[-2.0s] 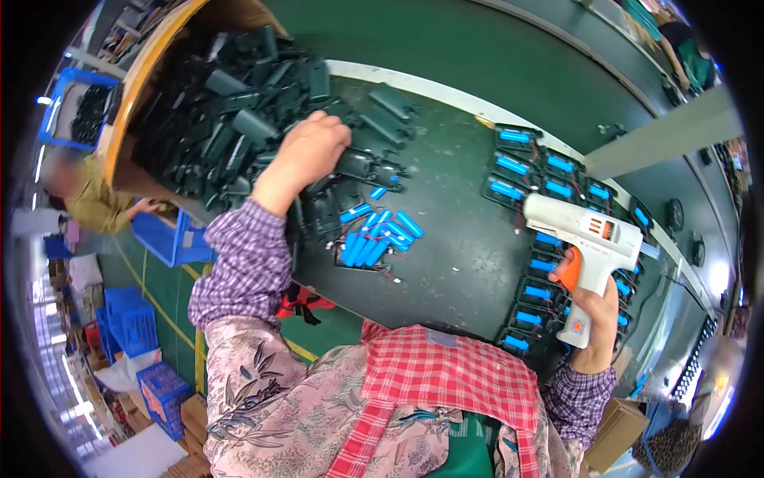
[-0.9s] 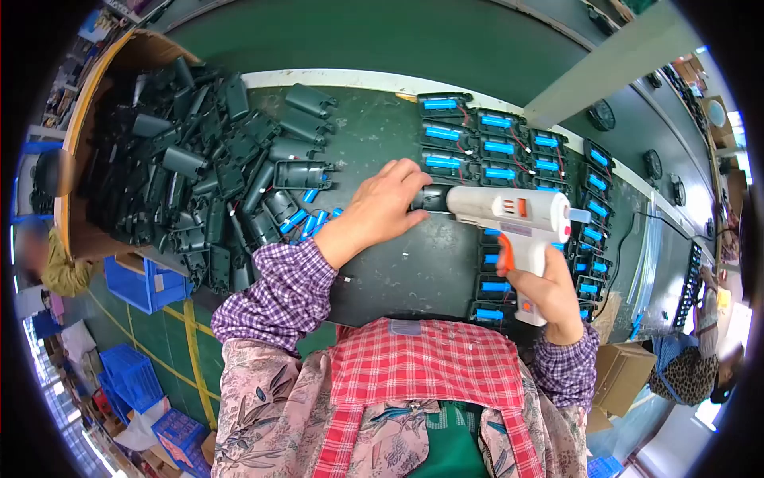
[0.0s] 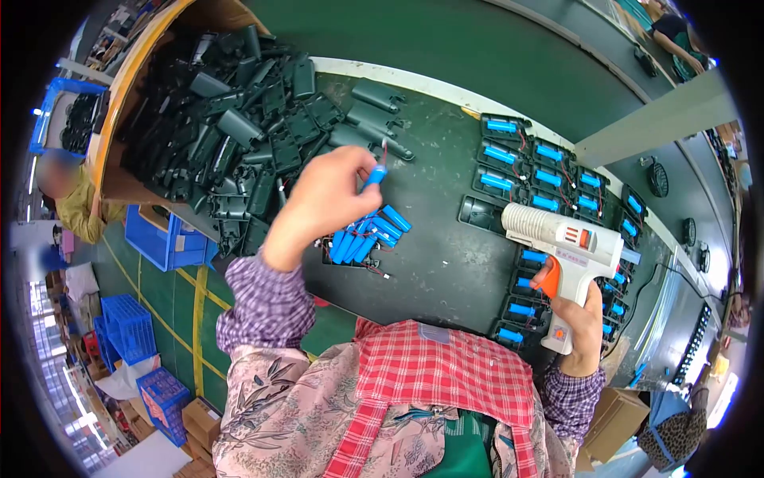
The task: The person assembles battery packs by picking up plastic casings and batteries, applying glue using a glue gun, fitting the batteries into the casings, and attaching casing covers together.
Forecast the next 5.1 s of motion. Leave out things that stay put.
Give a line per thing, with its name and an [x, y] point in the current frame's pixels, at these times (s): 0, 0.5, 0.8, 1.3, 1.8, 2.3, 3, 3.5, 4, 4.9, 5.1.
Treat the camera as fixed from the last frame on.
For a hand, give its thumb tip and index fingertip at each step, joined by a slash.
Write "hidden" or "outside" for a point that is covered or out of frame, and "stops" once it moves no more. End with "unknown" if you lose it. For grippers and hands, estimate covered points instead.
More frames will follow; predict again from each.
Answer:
white hot glue gun: [573, 249] [575, 253] [576, 253] [581, 252] [571, 251] [583, 252] [589, 265] [554, 285] [551, 277] stops
blue battery with wire: [374, 179] [423, 199] [450, 211] [489, 229] [489, 216] stops
dark plastic casing: [388, 145] [388, 145] [388, 145] [388, 145] [388, 145] [412, 177] [450, 231] [460, 251] [473, 241] stops
blue battery with wire: hidden hidden hidden hidden hidden hidden hidden hidden hidden [422, 240] [447, 273]
left hand: [368, 189]/[368, 176] [450, 250]/[464, 247] [457, 265]/[473, 253] [475, 235]/[481, 223] [478, 219]/[481, 210] [405, 177]/[431, 167] [436, 209]/[436, 205] [450, 266]/[464, 235] [452, 251]/[466, 224] [420, 248]/[418, 236] [445, 287]/[441, 280]
right hand: [559, 307]/[551, 260] [561, 307]/[554, 263] [562, 308]/[555, 263] [567, 307]/[559, 263] [559, 304]/[552, 268] [572, 309]/[561, 263] [572, 324]/[566, 272] [540, 342]/[534, 296] [535, 332]/[530, 296] [542, 334]/[537, 289] [542, 337]/[535, 291]

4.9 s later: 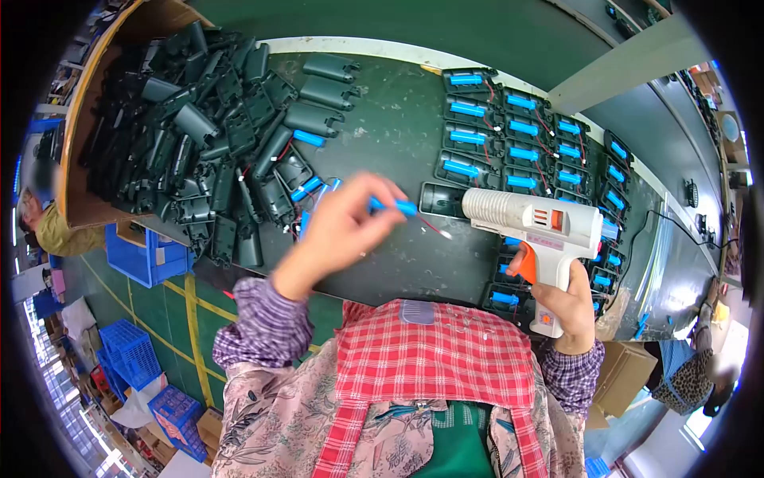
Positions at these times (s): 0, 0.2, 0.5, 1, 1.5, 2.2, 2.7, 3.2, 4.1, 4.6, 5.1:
white hot glue gun: [546, 229] [546, 233] [549, 231] [554, 227] [547, 235] [561, 226] [569, 225] [555, 257] [537, 258] [541, 257] [543, 255]
blue battery with wire: [393, 207] [427, 239] [423, 240] [450, 210] [449, 202] [453, 193] stops
dark plastic casing: [313, 118] [313, 118] [313, 118] [313, 118] [313, 118] [313, 118] [324, 132] [442, 231] stops
blue battery with wire: [309, 137] [309, 137] [309, 137] [309, 137] [309, 137] [309, 137] [309, 137] [309, 137] [309, 137] [305, 158] [299, 136]
left hand: [391, 216]/[386, 203] [427, 255]/[420, 248] [426, 254]/[413, 250] [439, 217]/[441, 205] [440, 206]/[443, 197] [306, 133]/[311, 118] [309, 145]/[315, 116] [431, 259]/[441, 247] [404, 228]/[407, 206] [294, 149]/[301, 141] [308, 147]/[304, 122]
right hand: [539, 294]/[526, 245] [540, 297]/[525, 248] [539, 295]/[528, 251] [548, 293]/[533, 245] [545, 297]/[529, 255] [556, 293]/[540, 238] [559, 293]/[544, 236] [542, 324]/[534, 263] [529, 322]/[515, 277] [532, 321]/[521, 273] [535, 320]/[523, 268]

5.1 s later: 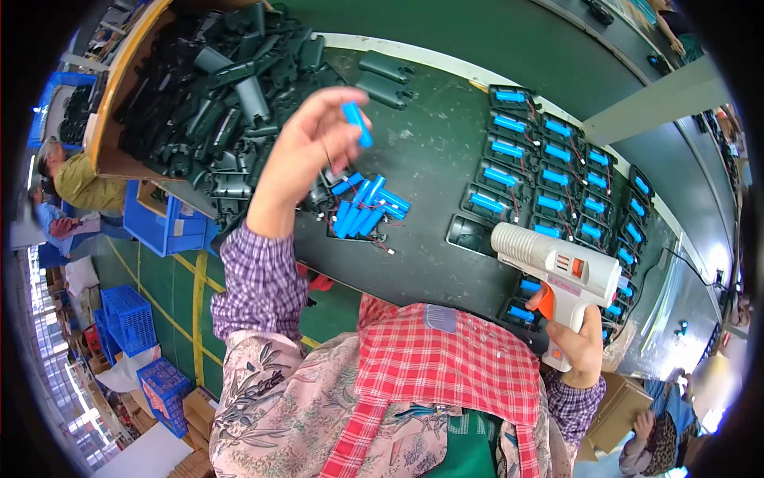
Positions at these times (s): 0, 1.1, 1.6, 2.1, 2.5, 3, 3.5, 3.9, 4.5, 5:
white hot glue gun: [566, 271] [569, 277] [564, 273] [563, 276] [586, 268] [597, 277] [599, 272] [592, 292] [585, 316] [539, 312]
dark plastic casing: [472, 235] [472, 235] [475, 236] [474, 237] [496, 239] stops
blue battery with wire: [357, 124] [475, 244] [475, 235] [473, 234] [494, 237] stops
dark plastic casing: [386, 67] [386, 67] [386, 67] [386, 67] [386, 67] [392, 73] [430, 157] [432, 154] [480, 272] [470, 269]
dark plastic casing: [383, 91] [383, 91] [383, 91] [383, 91] [383, 91] [390, 96] [428, 184] [433, 195] stops
left hand: [364, 136]/[363, 112] [460, 248]/[467, 237] [460, 232]/[469, 225] [462, 236]/[466, 226] [481, 242]/[480, 232] [372, 106]/[406, 58] [416, 190]/[440, 137] [418, 168]/[417, 144] [464, 289]/[475, 274] [464, 286]/[474, 252]
right hand: [552, 332]/[546, 283] [556, 335]/[549, 288] [555, 332]/[546, 288] [554, 333]/[544, 290] [572, 326]/[567, 277] [580, 333]/[575, 281] [583, 333]/[577, 282] [574, 350]/[572, 293] [563, 370]/[567, 316] [528, 363]/[527, 317]

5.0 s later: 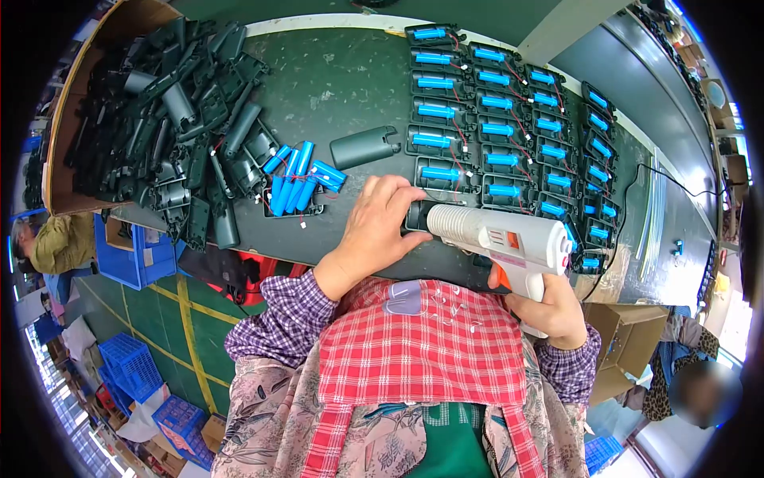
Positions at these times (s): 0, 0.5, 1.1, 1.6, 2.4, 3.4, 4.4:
white hot glue gun: [511, 244] [530, 242] [514, 245] [552, 212] [550, 246] [555, 245] [543, 269]
dark plastic casing: [424, 216] [432, 214] [437, 217] [437, 217] [437, 217] [437, 217] [447, 222]
blue battery with wire: hidden hidden hidden hidden hidden [348, 171] [438, 221]
left hand: [422, 235]/[421, 194] [429, 236]/[422, 194] [331, 277]/[334, 280] [342, 269]/[341, 273] [294, 204]/[290, 202] [326, 181]/[334, 173] [433, 228]/[437, 216]
right hand: [512, 305]/[497, 252] [529, 307]/[518, 262] [530, 305]/[514, 251] [547, 273]/[536, 215] [538, 303]/[531, 249] [540, 305]/[537, 250] [526, 322]/[528, 264]

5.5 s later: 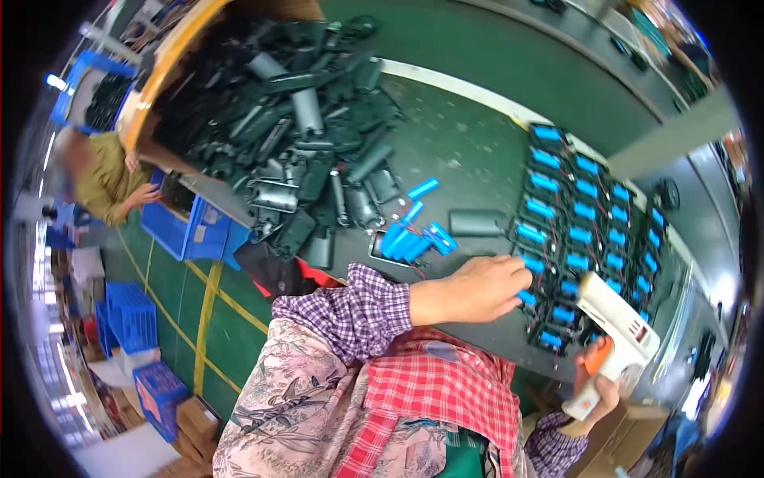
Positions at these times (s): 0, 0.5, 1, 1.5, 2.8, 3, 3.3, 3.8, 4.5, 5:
white hot glue gun: [621, 331] [671, 235] [648, 175] [643, 168] [654, 169] [656, 171] [647, 173] [640, 157] [587, 130] [569, 127]
dark plastic casing: hidden hidden [502, 135] [502, 135] [502, 135] [502, 135] [502, 135] [500, 138] [501, 125] [494, 120]
dark plastic casing: hidden hidden hidden [458, 139] [458, 139] [458, 139] [472, 158] [488, 184] stops
dark plastic casing: hidden hidden hidden hidden [434, 103] [435, 116] [448, 150] [458, 187] stops
left hand: [514, 298]/[519, 282] [394, 62]/[386, 36] [385, 95]/[385, 81] [398, 45]/[389, 28] [461, 90]/[455, 80] [448, 97]/[441, 85] [471, 136]/[463, 126] [493, 119]/[515, 121] [487, 133]/[495, 109] [486, 133]/[495, 106]
right hand: [602, 382]/[607, 336] [662, 300]/[655, 244] [650, 232]/[632, 190] [646, 225]/[627, 187] [655, 218]/[633, 181] [655, 223]/[634, 186] [646, 224]/[625, 186] [642, 202]/[620, 170] [586, 172]/[570, 145] [566, 169]/[554, 152]

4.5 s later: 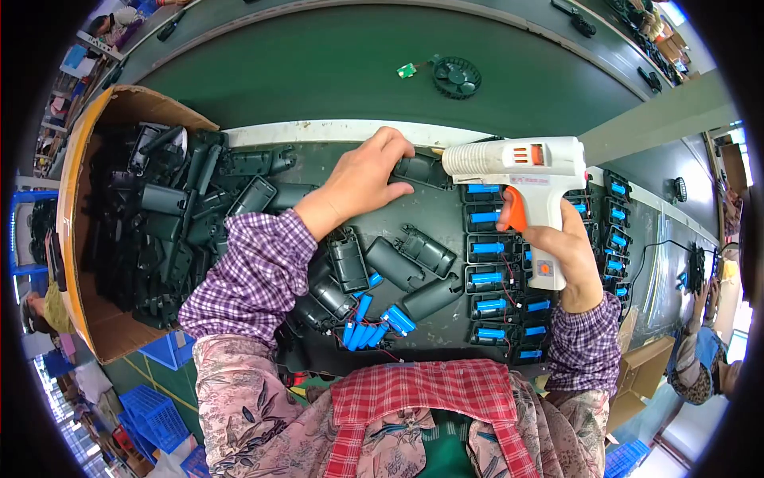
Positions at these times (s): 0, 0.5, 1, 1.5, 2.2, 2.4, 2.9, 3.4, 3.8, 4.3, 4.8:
white hot glue gun: [529, 171] [505, 167] [513, 173] [512, 178] [522, 175] [517, 173] [528, 167] [523, 166] [516, 177] [537, 168] [548, 178]
dark plastic casing: [426, 251] [426, 251] [426, 251] [426, 251] [426, 251] [426, 251] [426, 251] [426, 251] [426, 251] [426, 251] [415, 216]
blue battery with wire: hidden hidden hidden hidden [383, 200] [383, 204] [402, 181] [424, 172] [423, 170] [418, 163] [418, 163]
left hand: [409, 188]/[410, 157] [408, 182]/[409, 148] [364, 304]/[360, 299] [363, 287]/[355, 281] [383, 210]/[376, 205] [381, 217]/[370, 213] [399, 185]/[401, 169] [418, 176]/[418, 168] [417, 174]/[416, 164] [427, 214]/[432, 208] [399, 198]/[400, 190]
right hand: [534, 235]/[509, 192] [509, 228]/[491, 199] [518, 237]/[497, 196] [517, 245]/[494, 204] [526, 241]/[502, 199] [521, 239]/[499, 200] [531, 233]/[508, 192] [523, 224]/[503, 192] [524, 236]/[503, 208] [541, 230]/[517, 191] [551, 243]/[525, 197]

